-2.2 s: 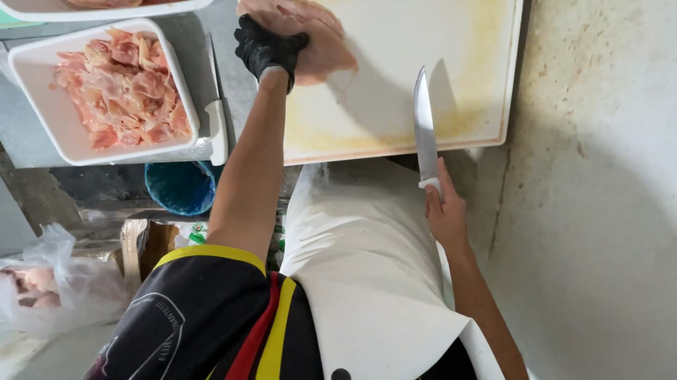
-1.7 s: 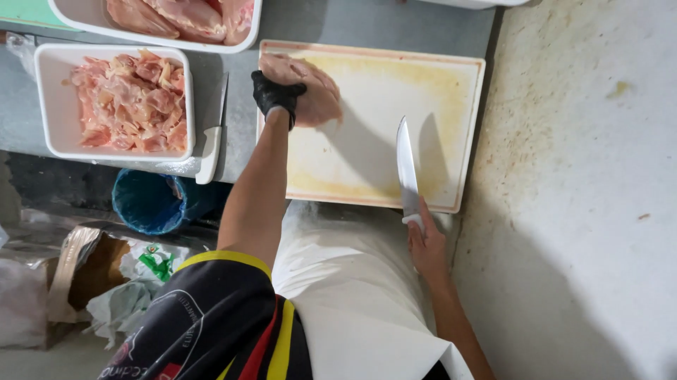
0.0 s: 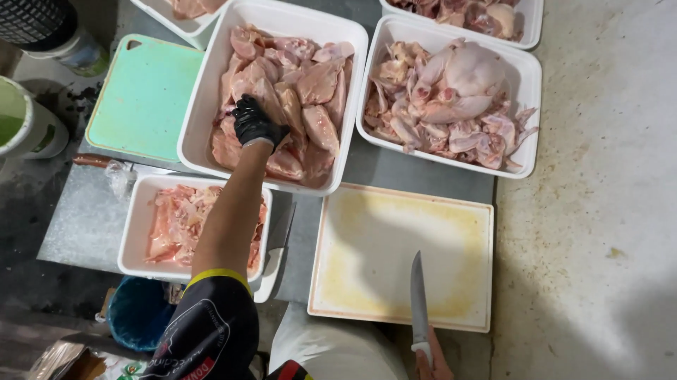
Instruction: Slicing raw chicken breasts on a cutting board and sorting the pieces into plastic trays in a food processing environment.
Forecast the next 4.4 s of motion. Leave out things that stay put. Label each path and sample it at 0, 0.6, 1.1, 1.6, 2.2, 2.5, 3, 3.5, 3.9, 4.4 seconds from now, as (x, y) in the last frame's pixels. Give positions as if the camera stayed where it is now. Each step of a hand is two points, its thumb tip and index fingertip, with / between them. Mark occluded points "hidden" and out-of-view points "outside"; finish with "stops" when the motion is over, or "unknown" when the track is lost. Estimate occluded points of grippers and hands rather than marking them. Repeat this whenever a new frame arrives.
large white-handled knife: (419, 308) (407, 310) (413, 323) (406, 316) (403, 319) (405, 324) (412, 303) (418, 312) (425, 318) (426, 323)
raw chicken breast: (284, 164) (284, 164) (284, 164) (284, 164) (287, 165) (295, 154) (373, 241) (396, 267) stops
left hand: (293, 128)/(242, 95) (288, 129)/(260, 86) (256, 77)/(231, 63) (257, 136)/(259, 106) (276, 173)/(291, 149) (299, 158)/(289, 140) (362, 232)/(361, 230) (361, 251)/(351, 234) (359, 255)/(351, 242) (348, 257)/(344, 250)
right hand: (420, 348)/(432, 330) (411, 349)/(424, 330) (414, 363)/(429, 347) (410, 359)/(423, 337) (409, 362)/(421, 340) (411, 367)/(422, 345) (423, 349)/(434, 326) (431, 362)/(438, 335) (435, 369)/(442, 342) (436, 376)/(441, 348)

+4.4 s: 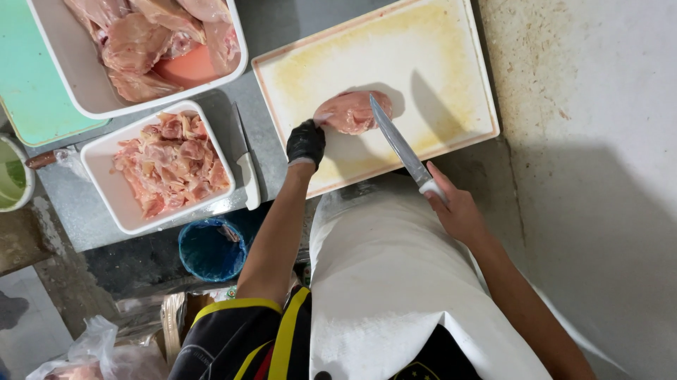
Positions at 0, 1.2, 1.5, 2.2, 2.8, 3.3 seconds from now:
large white-handled knife: (404, 150) (367, 151) (368, 153) (365, 163) (358, 162) (387, 186)
left hand: (318, 127)/(314, 123) (344, 140)/(337, 141) (342, 141)/(338, 137) (334, 151)/(332, 147) (335, 147)/(335, 149) (331, 157)/(332, 146)
right hand: (428, 195)/(430, 167) (395, 184)/(401, 182) (397, 187)/(407, 183) (395, 189)/(410, 192) (384, 189)/(394, 187) (416, 206)/(431, 211)

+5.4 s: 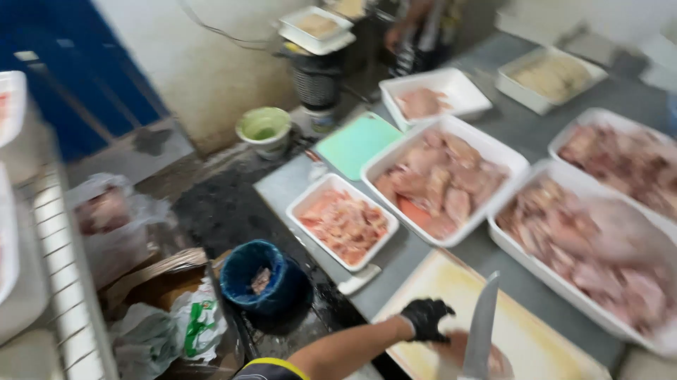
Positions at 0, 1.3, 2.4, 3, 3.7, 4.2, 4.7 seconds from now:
raw chicken breast: (471, 354) (445, 361) (484, 369) (481, 366) (491, 374) (494, 377) (492, 360)
small chicken tenderloin strip: hidden hidden (482, 356) (488, 318) (433, 287) stops
left hand: (448, 341)/(453, 311) (420, 356)/(432, 354) (474, 363)/(474, 350) (493, 326)/(495, 315) (480, 375)/(501, 373) outside/(501, 356) outside

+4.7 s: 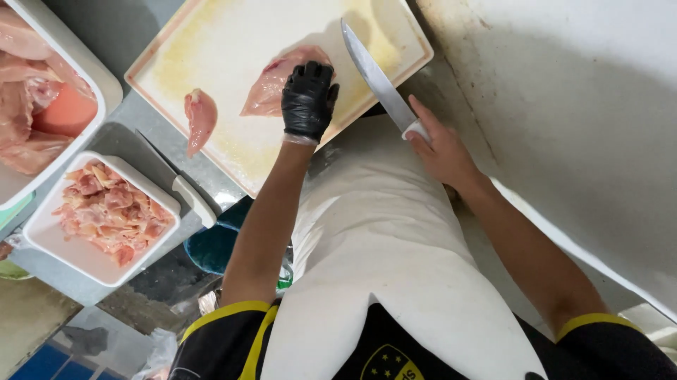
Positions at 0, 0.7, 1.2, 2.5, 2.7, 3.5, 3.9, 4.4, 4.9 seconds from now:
large white-handled knife: (383, 87) (383, 108) (333, 94) (324, 161) (323, 128) (267, 124) (267, 125) (288, 135) (294, 140)
raw chicken breast: (286, 80) (285, 73) (286, 72) outside stops
small chicken tenderloin strip: (200, 120) (200, 120) (200, 120) (200, 120) (200, 120) (256, 124) (258, 126) (260, 127) (262, 129)
left hand: (332, 82)/(327, 71) (312, 86)/(308, 87) (297, 84)/(295, 84) (194, 235)/(188, 231) (205, 146)/(187, 137) (244, 118)/(225, 107) (257, 118)/(238, 110) (256, 121)/(237, 112) (242, 115)/(238, 115)
right hand: (410, 131)/(413, 98) (424, 139)/(413, 110) (365, 124)/(362, 111) (349, 173)/(354, 157) (360, 145)/(355, 122) (298, 144)/(289, 122) (289, 140)/(272, 114) (323, 154)/(306, 131) (340, 168)/(316, 149)

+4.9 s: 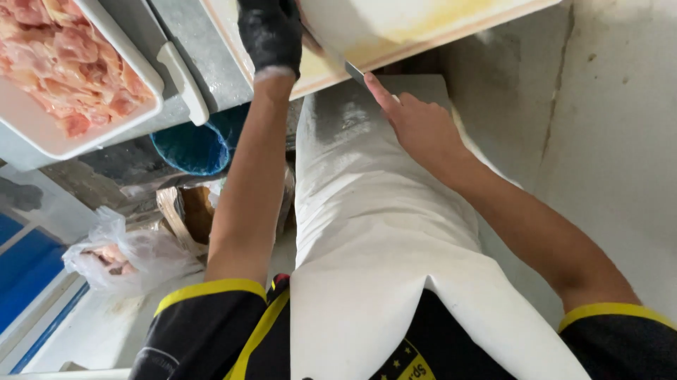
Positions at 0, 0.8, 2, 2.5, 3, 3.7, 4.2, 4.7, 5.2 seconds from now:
large white-handled knife: (347, 65) (327, 55) (392, 83) (387, 70) (502, 1) outside (448, 33) (453, 40) outside
raw chicken breast: outside outside outside outside outside outside outside outside (360, 3)
small chicken tenderloin strip: (307, 34) (291, 26) (288, 46) hidden hidden hidden hidden hidden hidden
left hand: (284, 2)/(280, 1) (278, 21)/(276, 4) (285, 39)/(258, 23) outside outside outside (361, 4)/outside outside (190, 137)/(158, 124)
right hand: (390, 120)/(370, 86) (368, 101)/(353, 59) (429, 132)/(415, 84) (415, 111)/(415, 63) (491, 101)/(519, 50) (522, 80)/(508, 81) (468, 96)/(458, 121) (452, 115)/(443, 122) (377, 79)/(385, 72)

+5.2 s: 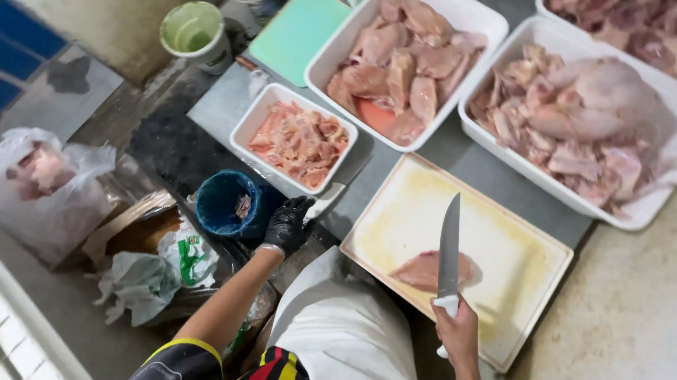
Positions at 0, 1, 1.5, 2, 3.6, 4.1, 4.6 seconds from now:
large white-handled knife: (449, 262) (384, 219) (382, 215) (408, 111) hidden hidden hidden
wooden-handled knife: (271, 78) (271, 78) (242, 50) (336, 147) (293, 181) (342, 194) (394, 208)
left hand: (314, 217)/(313, 197) (227, 69)/(228, 72) (221, 49)/(224, 51) (285, 177)/(280, 162) (236, 168)/(238, 158) unknown
right hand: (433, 300)/(436, 302) (348, 242)/(357, 240) (349, 241)/(361, 237) (391, 166)/(395, 162) unknown

